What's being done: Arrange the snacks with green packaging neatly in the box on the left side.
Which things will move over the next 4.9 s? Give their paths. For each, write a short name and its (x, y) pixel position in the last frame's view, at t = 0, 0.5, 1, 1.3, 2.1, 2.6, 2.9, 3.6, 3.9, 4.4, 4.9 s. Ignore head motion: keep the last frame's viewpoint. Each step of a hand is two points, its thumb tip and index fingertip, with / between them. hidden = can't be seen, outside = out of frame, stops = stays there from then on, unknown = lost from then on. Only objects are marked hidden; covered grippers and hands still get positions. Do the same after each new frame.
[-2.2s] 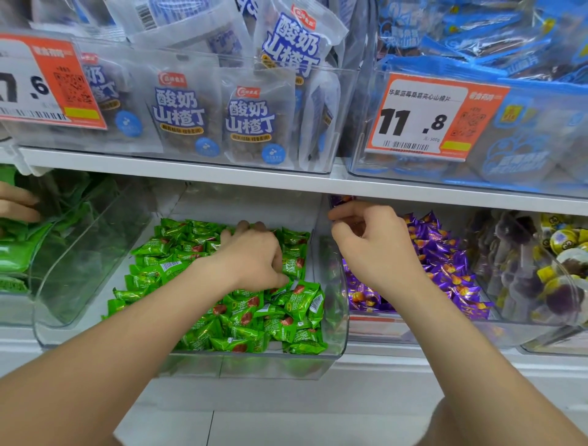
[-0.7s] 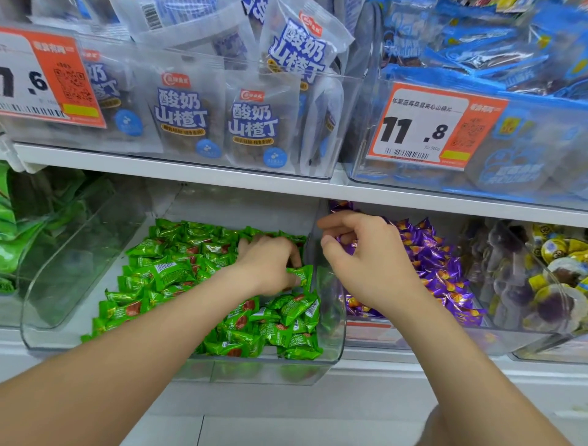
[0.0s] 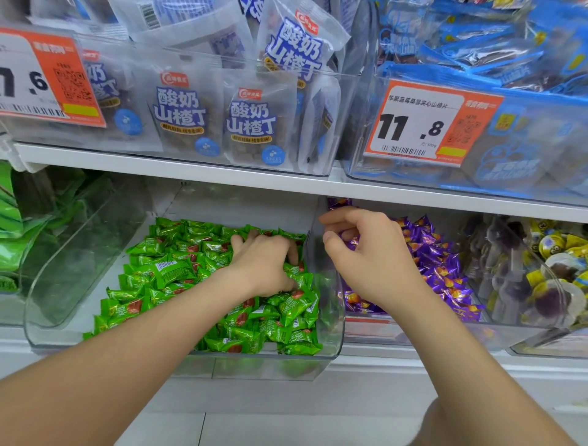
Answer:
small green candy packet: (299, 277) (296, 273) (291, 268) (295, 267) (299, 262) (286, 268) (289, 276) (293, 273) (293, 273) (293, 273) hidden
small green candy packet: hidden hidden hidden hidden hidden (267, 309) (267, 309) (267, 309) (267, 309) (267, 315) (274, 275)
left hand: (297, 286)/(292, 260) (293, 279)/(290, 253) (288, 273)/(280, 248) (294, 270)/(288, 257) (300, 289)/(292, 255) (285, 268)/(283, 252) (286, 277)/(282, 258) (288, 304)/(286, 282) (283, 275)/(285, 270) (291, 305)/(274, 288) (272, 254)/(269, 263)
right hand: (331, 233)/(320, 219) (330, 234)/(319, 222) (329, 236)/(316, 227) (330, 240)/(313, 231) (301, 271)/(304, 263) (330, 253)/(323, 233) (330, 249)/(322, 233) (328, 248)/(319, 235) (328, 248)/(318, 233) (329, 249)/(318, 235) (317, 262)/(303, 241)

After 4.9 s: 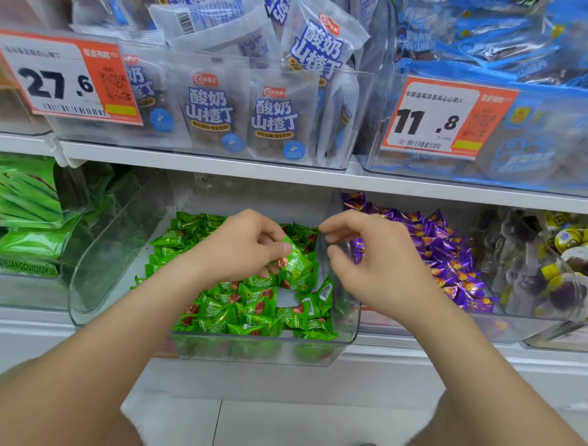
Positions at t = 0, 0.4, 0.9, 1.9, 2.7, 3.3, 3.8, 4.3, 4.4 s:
small green candy packet: (295, 262) (303, 260) (289, 264) (307, 276) hidden hidden hidden hidden hidden
small green candy packet: (323, 294) (323, 294) (323, 294) (323, 294) (321, 269) (275, 265) (270, 266) (289, 282) (291, 284)
small green candy packet: hidden hidden hidden hidden hidden (308, 303) (295, 309) (309, 261) (311, 254)
left hand: (290, 245)/(287, 254) (294, 249)/(297, 245) (291, 270)/(285, 256) (303, 289)/(302, 267) (321, 285)/(300, 282) (266, 264)/(272, 255) (261, 276)/(262, 263) (276, 289)/(285, 271) (282, 288)/(290, 270)
right hand: (334, 252)/(320, 232) (301, 275)/(303, 240) (334, 243)/(330, 214) (353, 233)/(338, 222) (353, 236)/(337, 225) (322, 279)/(308, 277) (319, 281)/(305, 283) (318, 262)/(315, 259) (320, 254)/(315, 251)

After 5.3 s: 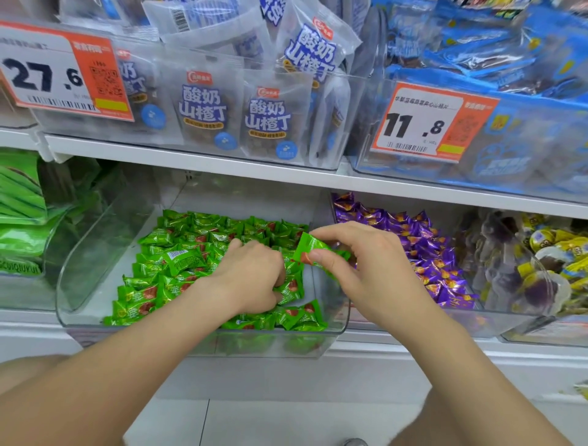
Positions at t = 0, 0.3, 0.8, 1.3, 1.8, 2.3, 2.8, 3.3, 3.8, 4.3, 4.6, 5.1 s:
small green candy packet: (315, 249) (300, 270) (278, 278) (292, 293) hidden hidden hidden hidden hidden hidden hidden hidden
small green candy packet: hidden hidden hidden hidden (289, 316) (301, 281) (324, 252) (336, 240) (344, 245) (343, 243) (343, 243) (336, 243)
small green candy packet: hidden hidden hidden hidden (305, 316) (305, 316) (305, 316) (305, 316) (310, 311) (303, 294) (295, 298) (289, 298)
left hand: (283, 291)/(276, 281) (282, 287)/(277, 273) (275, 292)/(266, 277) (283, 293)/(275, 275) (289, 326)/(290, 303) (313, 268)/(308, 283) (291, 315)/(289, 312) (302, 303)/(296, 300) (308, 316)/(289, 302) (301, 306)/(302, 275) (294, 308)/(299, 279) (291, 306)/(282, 277)
right hand: (311, 252)/(311, 240) (302, 277)/(294, 260) (306, 279)/(286, 271) (300, 256)/(289, 250) (324, 276)/(317, 254) (302, 291)/(295, 257) (314, 260)/(315, 245) (326, 243)/(327, 229) (356, 234)/(347, 226) (350, 230)/(341, 224) (347, 227)/(344, 224) (335, 255)/(335, 229)

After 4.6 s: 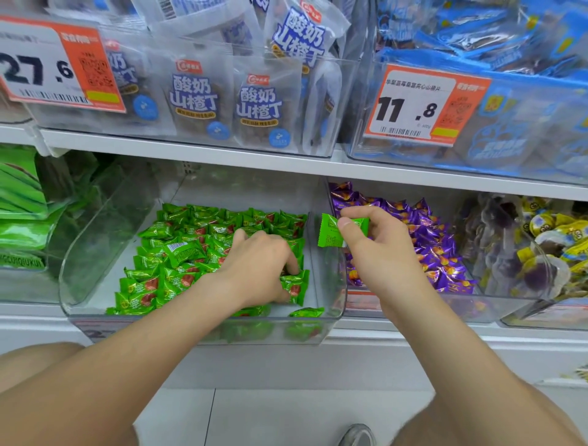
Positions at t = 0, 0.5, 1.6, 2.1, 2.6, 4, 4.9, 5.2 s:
small green candy packet: (339, 231) (332, 231) (288, 300) (295, 293) hidden hidden hidden hidden
small green candy packet: (307, 315) (307, 315) (307, 315) (310, 313) (298, 288) (300, 282) (294, 285) (292, 286)
left hand: (293, 297)/(297, 268) (290, 295)/(281, 266) (279, 298)/(266, 295) (316, 316)/(325, 300) (297, 308)/(305, 296) (286, 284)/(295, 272) (290, 288)/(313, 276) (293, 287)/(306, 279)
right hand: (343, 215)/(340, 212) (331, 243)/(331, 217) (322, 233)/(310, 236) (322, 232)/(311, 235) (321, 234)/(310, 235) (341, 238)/(333, 224) (331, 242)/(322, 228) (331, 243)/(321, 227)

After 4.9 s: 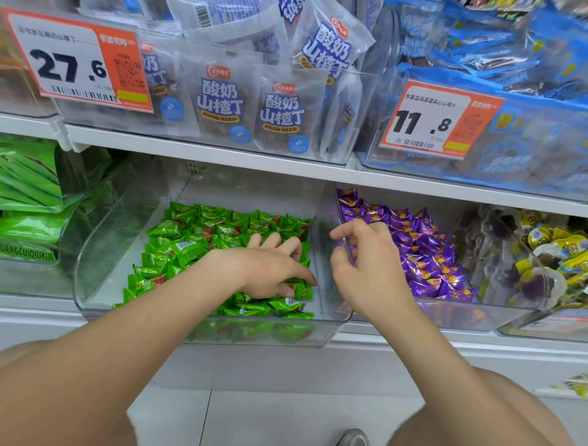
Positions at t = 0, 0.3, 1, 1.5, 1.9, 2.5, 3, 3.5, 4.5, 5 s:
small green candy packet: (190, 250) (190, 250) hidden hidden (225, 216) (215, 210) (183, 198) (181, 191) stops
small green candy packet: hidden hidden hidden hidden hidden (178, 244) (169, 233) (159, 219) (176, 210) (180, 204)
left hand: (297, 290)/(319, 280) (299, 290)/(312, 282) (168, 244)/(178, 235) (167, 237)/(181, 226) (201, 207)/(209, 208) (184, 248)/(177, 236) (179, 256)/(176, 247) (172, 215)/(170, 208) (128, 218)/(128, 188) (110, 222)/(120, 194)
right hand: (340, 247)/(332, 232) (340, 248)/(331, 232) (227, 258)/(214, 254) (192, 266)/(192, 232) (235, 202)/(237, 204) (213, 215)/(223, 204) (186, 201)/(184, 190) (203, 189)/(186, 197) (188, 214)/(196, 207) (190, 206)/(186, 194)

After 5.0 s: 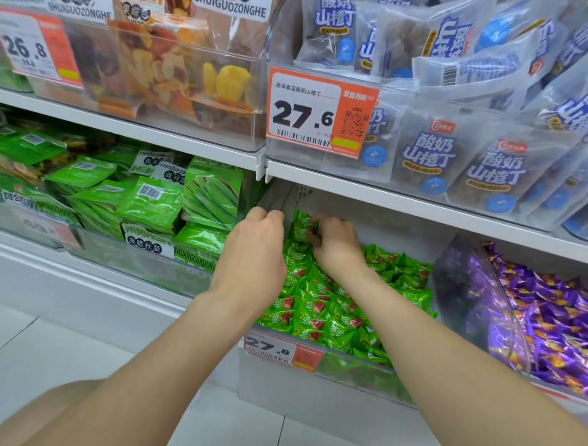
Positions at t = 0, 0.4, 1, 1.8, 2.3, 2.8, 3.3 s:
clear plastic bin of green candies: (358, 294) (358, 294) (360, 299) (366, 282) (351, 277) stops
small green candy packet: (311, 232) (327, 232) stops
left hand: (266, 245)/(277, 220) (293, 246)/(307, 230) (331, 343)/(336, 338) (362, 334)/(351, 312) (374, 355)/(363, 285) (380, 352)/(344, 301) (377, 346)/(348, 292)
right hand: (314, 233)/(310, 220) (332, 251)/(324, 247) (424, 382)/(424, 367) (419, 334)/(406, 315) (383, 293)/(407, 274) (401, 303)/(422, 295) (409, 300)/(413, 290)

